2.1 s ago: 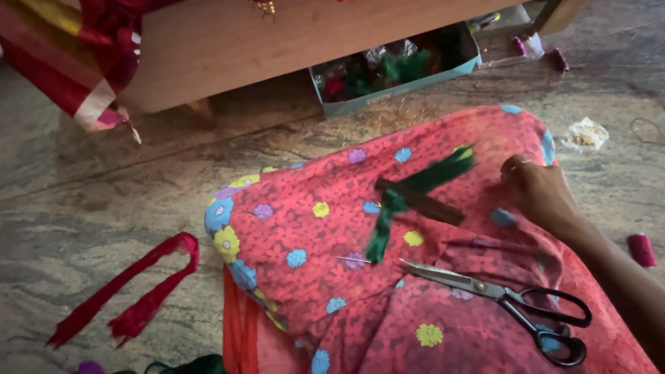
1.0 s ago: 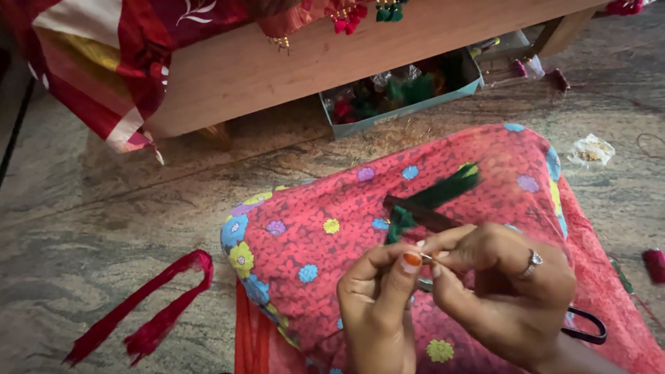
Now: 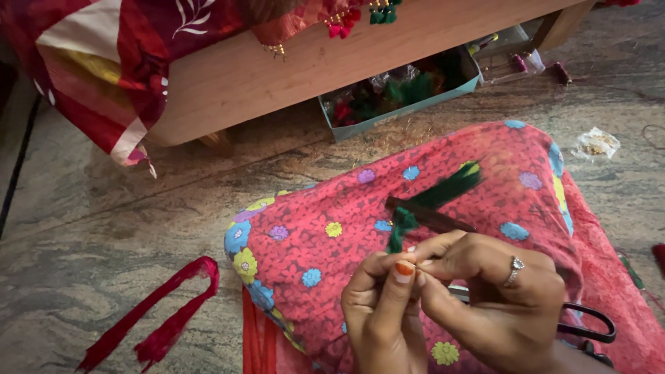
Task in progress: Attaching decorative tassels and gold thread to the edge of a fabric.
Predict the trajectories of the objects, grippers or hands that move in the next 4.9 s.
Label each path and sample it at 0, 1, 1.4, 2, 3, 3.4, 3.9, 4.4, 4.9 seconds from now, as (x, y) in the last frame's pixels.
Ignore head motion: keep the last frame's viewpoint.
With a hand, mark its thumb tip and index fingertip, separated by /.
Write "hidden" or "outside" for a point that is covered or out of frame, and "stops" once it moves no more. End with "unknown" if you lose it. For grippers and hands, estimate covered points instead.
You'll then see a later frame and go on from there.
thin needle with green thread: (418, 265) (443, 162) hidden hidden hidden hidden hidden hidden hidden
left hand: (400, 272)/(402, 264) (341, 255)/(344, 252) (271, 254)/(272, 251) (270, 249)/(269, 247) (286, 257)/(274, 251) (275, 254)/(267, 248) (279, 253)/(275, 251) (277, 263)/(272, 253) (263, 257)/(262, 254)
right hand: (422, 280)/(433, 273) (452, 167)/(456, 172) (411, 191)/(416, 188) (402, 195)/(403, 192) (414, 189)/(418, 192) (413, 192)/(417, 192) (414, 194)/(417, 194) (414, 195)/(416, 196) (424, 189)/(423, 191)

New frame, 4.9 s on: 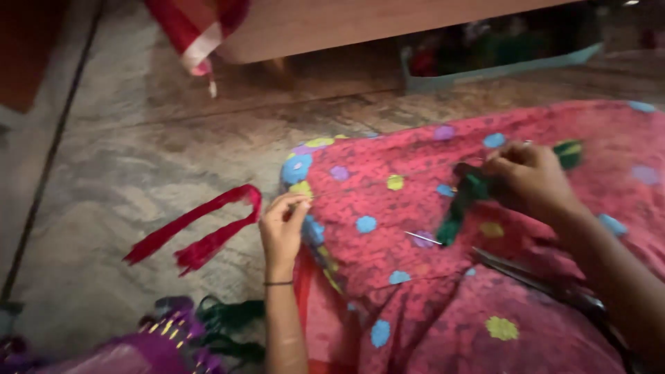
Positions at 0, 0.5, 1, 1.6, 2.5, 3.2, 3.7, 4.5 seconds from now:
thin needle with green thread: hidden hidden hidden (404, 86) (394, 87) (389, 82) (374, 46) (368, 41)
small gold beads: (454, 189) (454, 189) (433, 139) (396, 48) (384, 53) (380, 45) (366, 16) (359, 6)
left hand: (308, 203)/(306, 200) (434, 201)/(436, 197) (434, 201)/(436, 203) (389, 84)/(398, 79) (376, 86)/(385, 83) (376, 80)/(385, 79) (357, 30)/(361, 28) (354, 21)/(355, 21)
right hand: (491, 162)/(489, 164) outside unknown

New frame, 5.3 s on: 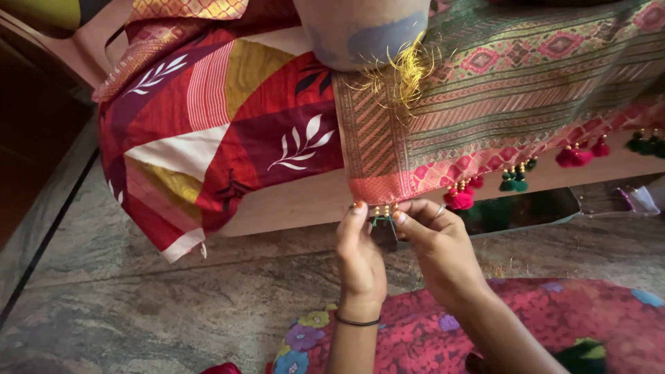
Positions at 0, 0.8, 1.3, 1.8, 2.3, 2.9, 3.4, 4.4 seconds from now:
thin needle with green thread: (394, 216) (394, 208) (392, 267) (417, 308) (427, 304) (398, 251) (406, 281) (396, 289)
small gold beads: (394, 209) hidden hidden hidden hidden (398, 233) (403, 298) (393, 303)
green and pink saree with tassels: (478, 109) (477, 105) (487, 103) (502, 113) (515, 108) (511, 125) stops
left hand: (358, 208)/(372, 203) (381, 206)/(383, 196) (382, 226)/(392, 217) (391, 226)/(402, 220) (390, 224)/(399, 220) (394, 257)/(396, 249) (406, 310)/(396, 308) (395, 317)/(387, 317)
right hand: (400, 216)/(396, 211) (407, 209)/(412, 197) (401, 293)/(400, 283) (434, 358)/(432, 356) outside (463, 308)/(451, 301) (425, 278)/(421, 275) (409, 284)/(407, 283)

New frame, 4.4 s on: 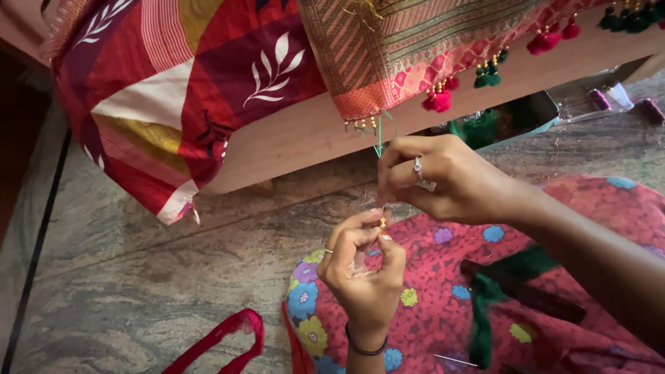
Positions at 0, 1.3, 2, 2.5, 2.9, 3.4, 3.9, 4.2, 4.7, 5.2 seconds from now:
thin needle with green thread: (382, 208) (394, 254) (375, 159) hidden hidden hidden (373, 163) (375, 161) (372, 160) hidden
small gold beads: (382, 222) (378, 186) (372, 138) hidden hidden hidden (381, 138) stops
green and pink saree with tassels: (447, 36) (447, 36) (447, 36) outside outside outside (467, 4) (467, 4) (467, 4) (484, 5)
left hand: (386, 236)/(378, 236) (372, 198)/(374, 192) (366, 160)/(370, 165) (390, 118)/(398, 144) (408, 126)/(404, 120) (378, 137)/(384, 141) (364, 176)/(365, 175) (361, 171)/(364, 177) (356, 160)/(366, 177) (378, 126)/(391, 141)
right hand: (394, 200)/(391, 198) (423, 308)/(409, 302) (382, 152)/(375, 152) (414, 179)/(393, 163) (422, 116)/(418, 119) (396, 137)/(392, 132) (397, 160)/(394, 161) (400, 151)/(391, 156) (395, 149)/(391, 155) (406, 159)/(399, 153)

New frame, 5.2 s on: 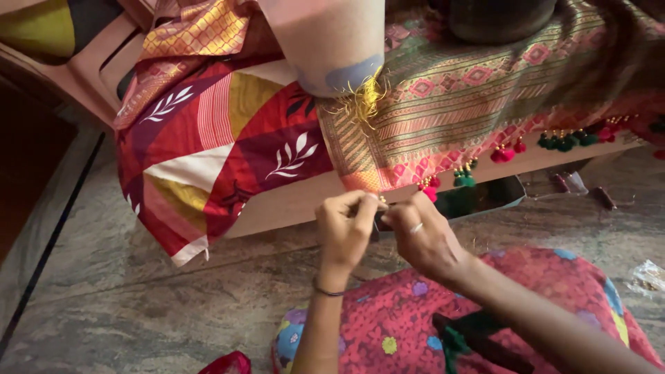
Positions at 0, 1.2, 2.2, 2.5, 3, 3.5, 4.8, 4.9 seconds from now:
thin needle with green thread: hidden (379, 214) (382, 219) (382, 221) (373, 224) (386, 228) hidden hidden
small gold beads: (381, 199) (381, 199) (374, 204) (372, 205) (366, 206) (375, 202) (357, 180) (357, 180)
green and pink saree with tassels: (457, 109) (445, 103) (437, 113) (448, 120) (451, 123) (439, 111) (411, 142) (411, 142)
left hand: (374, 193)/(384, 204) (369, 221)/(363, 207) (371, 208)/(374, 208) (371, 210)/(371, 211) (365, 213)/(365, 214) (378, 219)/(377, 218) (421, 247)/(420, 235) (443, 256)/(447, 251)
right hand: (395, 219)/(389, 215) (392, 214)/(393, 212) (384, 216)/(382, 216) (489, 360)/(467, 335) outside unknown

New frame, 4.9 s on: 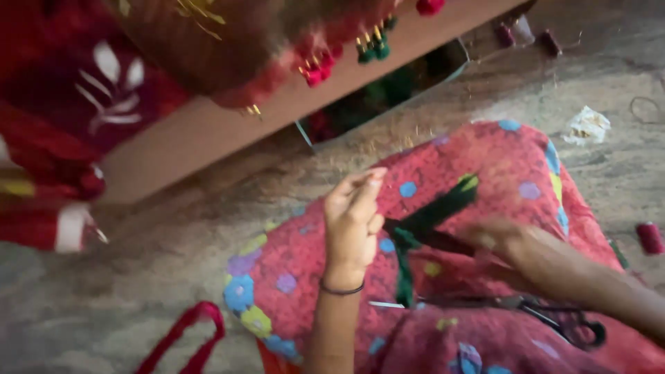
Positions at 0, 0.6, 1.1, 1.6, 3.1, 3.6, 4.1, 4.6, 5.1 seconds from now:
thin needle with green thread: hidden (486, 179) (536, 180) (522, 181) (320, 209) (286, 148) (270, 148) (267, 147) (240, 142)
green and pink saree with tassels: (270, 31) (270, 31) (270, 31) (270, 31) (270, 31) outside outside outside outside
left hand: (372, 180)/(377, 173) (385, 224)/(385, 221) (400, 229)/(397, 228) (382, 236)/(369, 223) (299, 210)/(307, 200) (255, 139)/(260, 123) (251, 145)/(255, 133) (239, 143)/(252, 138) (255, 149)/(257, 135)
right hand: (492, 272)/(471, 256) (499, 189)/(494, 185) (554, 184)/(551, 184) (539, 199)/(532, 193) (327, 210)/(327, 203) (298, 149)/(294, 144) (278, 147)/(275, 144) (276, 144)/(273, 140) (252, 141)/(248, 129)

